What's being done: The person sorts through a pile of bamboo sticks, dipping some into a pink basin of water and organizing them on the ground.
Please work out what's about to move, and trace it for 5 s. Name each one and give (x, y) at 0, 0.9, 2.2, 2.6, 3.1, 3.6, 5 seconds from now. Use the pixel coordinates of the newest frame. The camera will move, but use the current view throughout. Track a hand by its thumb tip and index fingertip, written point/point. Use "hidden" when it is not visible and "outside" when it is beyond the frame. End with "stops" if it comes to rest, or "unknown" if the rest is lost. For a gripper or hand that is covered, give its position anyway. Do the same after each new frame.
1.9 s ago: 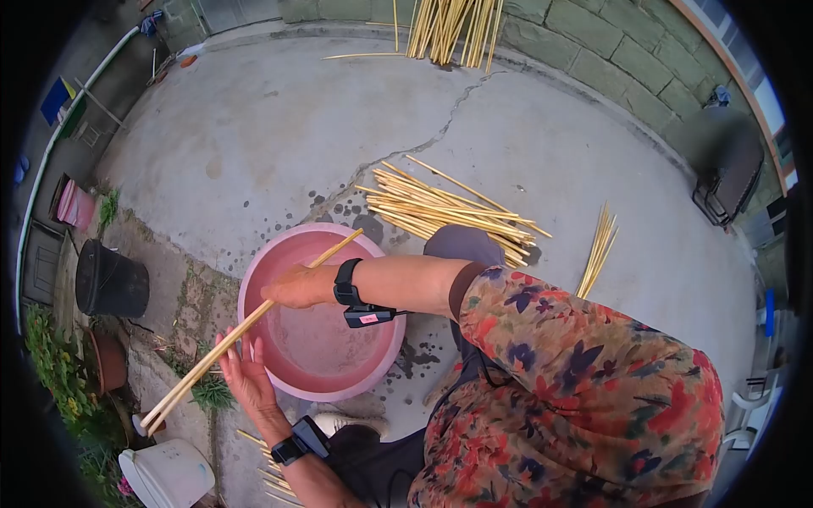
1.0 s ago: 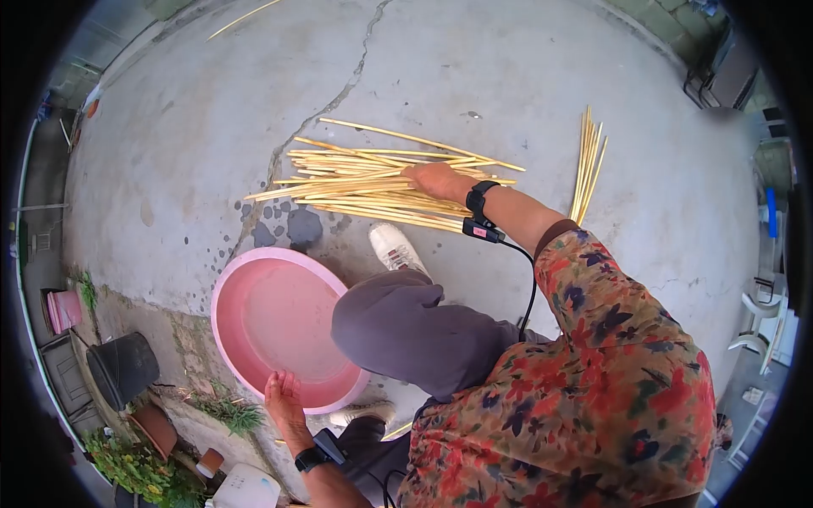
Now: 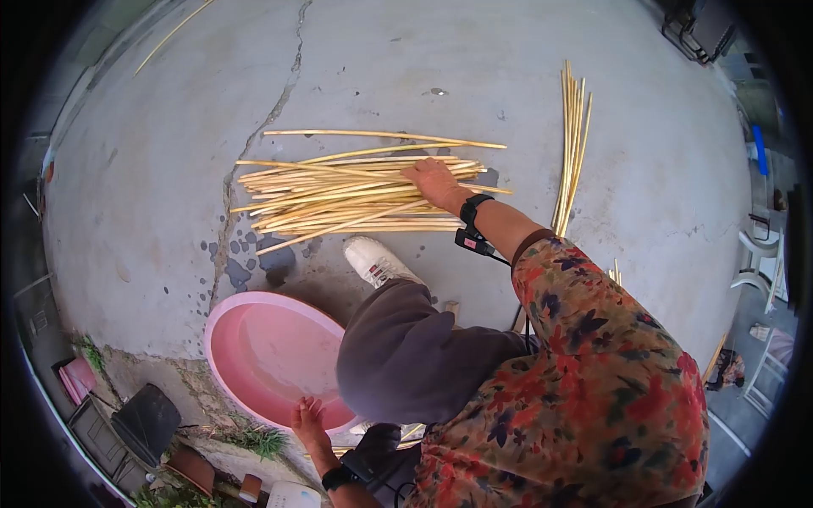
handful of bamboo sticks: hidden (370, 160) (353, 159) (353, 159) (353, 161) (354, 172) (357, 144)
left hand: (300, 404)/(302, 398) (317, 401)/(319, 396) (333, 418)/(332, 412) (336, 417)/(336, 412) (341, 417)/(340, 412) stops
right hand: (421, 182)/(407, 174) (430, 184)/(419, 176) (403, 200)/(402, 191) (402, 200)/(403, 192) (395, 175)/(391, 169) (393, 201)/(395, 195) (396, 193)/(393, 185)

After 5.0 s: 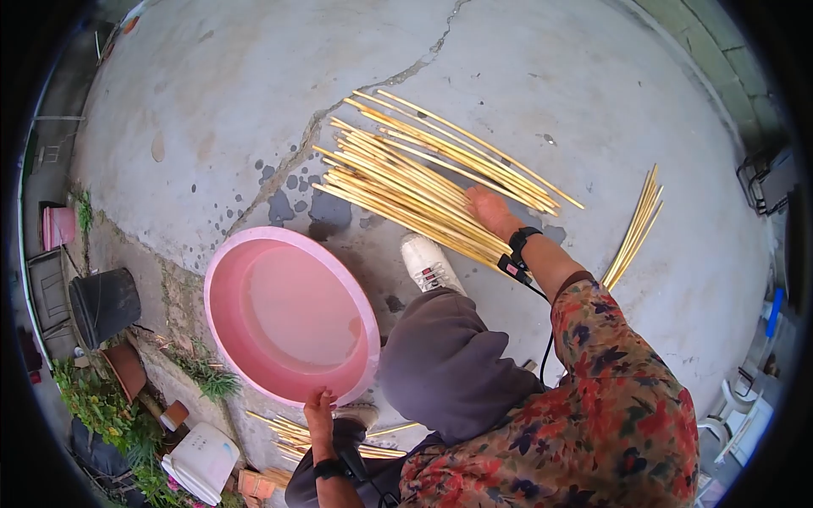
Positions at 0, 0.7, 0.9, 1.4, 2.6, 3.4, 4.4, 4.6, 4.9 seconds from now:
handful of bamboo sticks: (457, 150) (457, 150) (457, 150) (466, 139) (472, 156) (482, 136) (458, 158) (473, 136) (441, 134)
left hand: (326, 392)/(326, 388) (331, 391)/(329, 386) (329, 388)/(328, 384) (333, 386)/(331, 381) (329, 378)/(330, 374) (340, 383)/(337, 379) (343, 382)/(342, 377) (346, 382)/(345, 377) (335, 383)/(333, 379)
right hand: (472, 206)/(471, 198) (475, 198)/(473, 191) (470, 197)/(472, 188) (493, 177)/(498, 169) (494, 183)/(495, 176) (519, 171)/(520, 163) (491, 191)/(496, 183) (511, 175)/(515, 167) (491, 186)/(489, 165)

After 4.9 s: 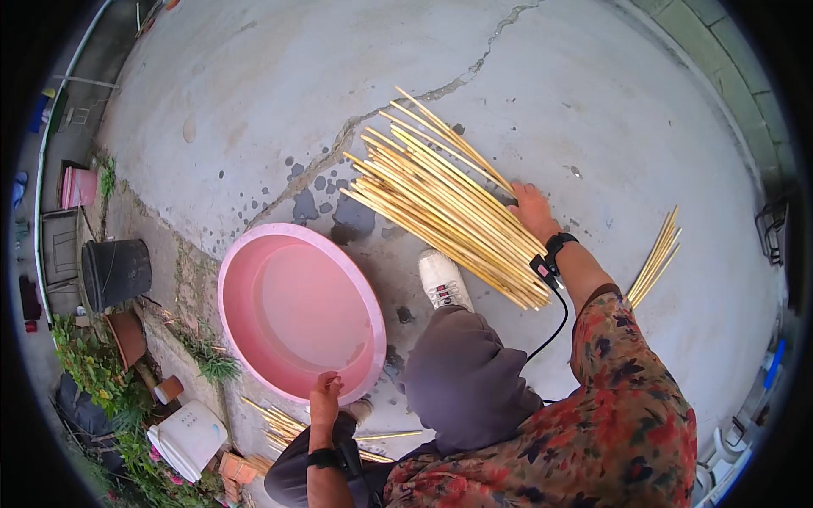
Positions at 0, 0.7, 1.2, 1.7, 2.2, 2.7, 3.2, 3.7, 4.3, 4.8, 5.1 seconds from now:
small bunch of bamboo sticks: hidden hidden (338, 434) (342, 424) (347, 441) (346, 423) (315, 446) outside (219, 459) (228, 467) (222, 470)
left hand: (336, 380)/(335, 375) (317, 473)/(317, 472) (350, 430)/(346, 437) (348, 430)/(348, 429) (348, 441)/(346, 440) (353, 428)/(350, 428) (327, 449)/(324, 442) outside (214, 456)/(208, 443) (231, 469)/(220, 448) (229, 477)/(220, 455)
right hand: (512, 209)/(513, 188) (388, 196)/(365, 182) (258, 433)/(248, 426) (293, 422)/(285, 415) (299, 424)/(290, 418) (305, 416)/(296, 410) (306, 417)/(295, 412) (245, 450)/(240, 432) (255, 417)/(266, 413) (265, 460)/(264, 450) (257, 464)/(261, 458)

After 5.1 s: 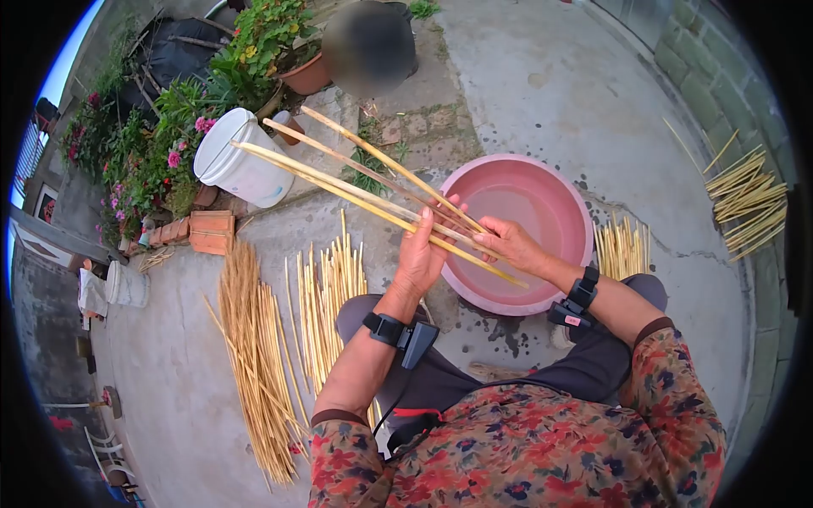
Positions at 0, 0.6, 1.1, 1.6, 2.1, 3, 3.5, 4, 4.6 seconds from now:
small bunch of bamboo sticks: (413, 197) (482, 198) (492, 207) (470, 194) (443, 200) (457, 198) (448, 202) (446, 196) (473, 196)
pair of bamboo sticks: (381, 210) (284, 291) (348, 324) hidden hidden hidden hidden hidden hidden
left hand: (426, 208)/(442, 193) (297, 288)/(301, 293) (362, 349)/(360, 350) (350, 208)/(354, 205) (456, 195)/(461, 195) (462, 189)/(473, 191) (474, 186)/(481, 190) (462, 188)/(467, 189) (475, 183)/(483, 192)
right hand: (478, 239)/(478, 243) (516, 232)/(510, 236) (513, 232)/(509, 236) (500, 225)/(504, 232) (501, 232)/(498, 228) (479, 208)/(478, 192) (485, 214)/(483, 201) (553, 227)/(555, 226) (495, 208)/(494, 194)

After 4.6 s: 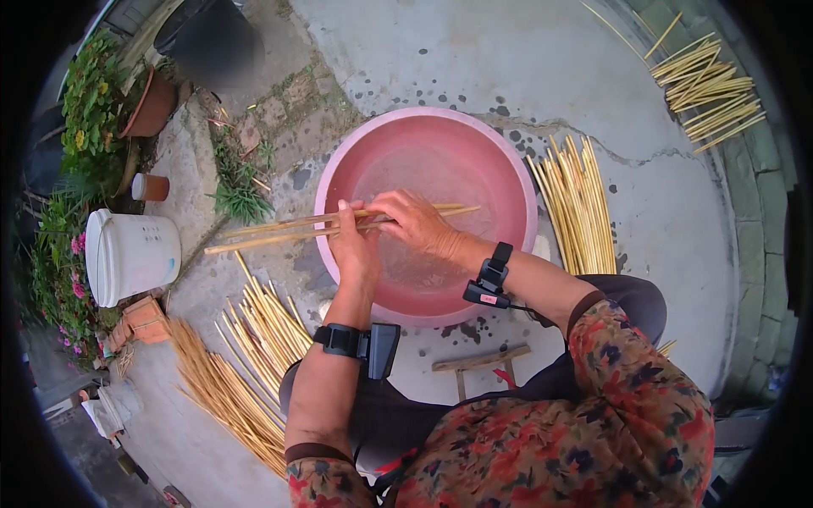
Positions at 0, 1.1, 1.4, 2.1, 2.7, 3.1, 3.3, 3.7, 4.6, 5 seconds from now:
small bunch of bamboo sticks: (346, 224) (311, 197) (340, 189) (319, 214) (322, 187) (326, 208) (322, 199) (332, 190) (448, 170) (468, 123)
left hand: (342, 204)/(359, 206) (329, 186)/(334, 179) (337, 175)/(340, 164) (279, 182)/(294, 178) (337, 174)/(354, 171) (295, 177)/(314, 171) (293, 167)/(310, 146) (345, 166)/(362, 156) (361, 181)/(389, 175) (417, 199)/(418, 188)
right hand: (380, 229)/(373, 211) (401, 226)/(397, 236) (426, 229)/(415, 245) (453, 265)/(448, 282) (455, 248)/(453, 242) (467, 262)/(448, 238) (450, 266)/(437, 251) (456, 248)/(463, 234) (486, 143)/(455, 147) (453, 144)/(444, 156)

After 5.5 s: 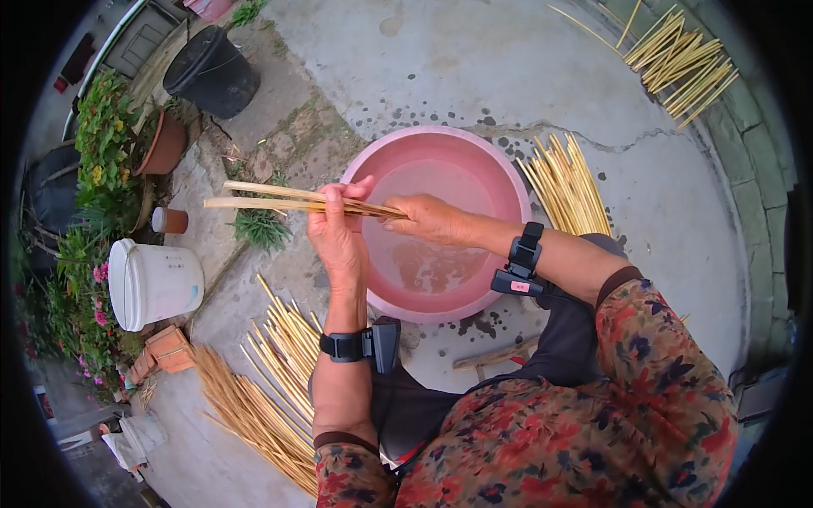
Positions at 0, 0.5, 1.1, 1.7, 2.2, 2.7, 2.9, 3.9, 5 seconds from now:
small bunch of bamboo sticks: (337, 203) (324, 229) (325, 227) (316, 243) (339, 232) (374, 212) (372, 220) (321, 240) (303, 231)
left hand: (341, 191)/(352, 186) (254, 229)/(265, 218) (281, 207)/(296, 203) (282, 229)/(288, 220) (326, 220)/(327, 216) (339, 204)/(354, 199) (338, 211)/(352, 206) (291, 223)/(308, 223) (310, 216)/(321, 216)
right hand: (389, 226)/(389, 220) (439, 231)/(438, 228) (410, 232)/(413, 246) (469, 209)/(466, 215) (475, 204)/(473, 207) (372, 222)/(360, 207) (377, 225)/(363, 208) (391, 246)/(381, 227) (346, 233)/(356, 239)

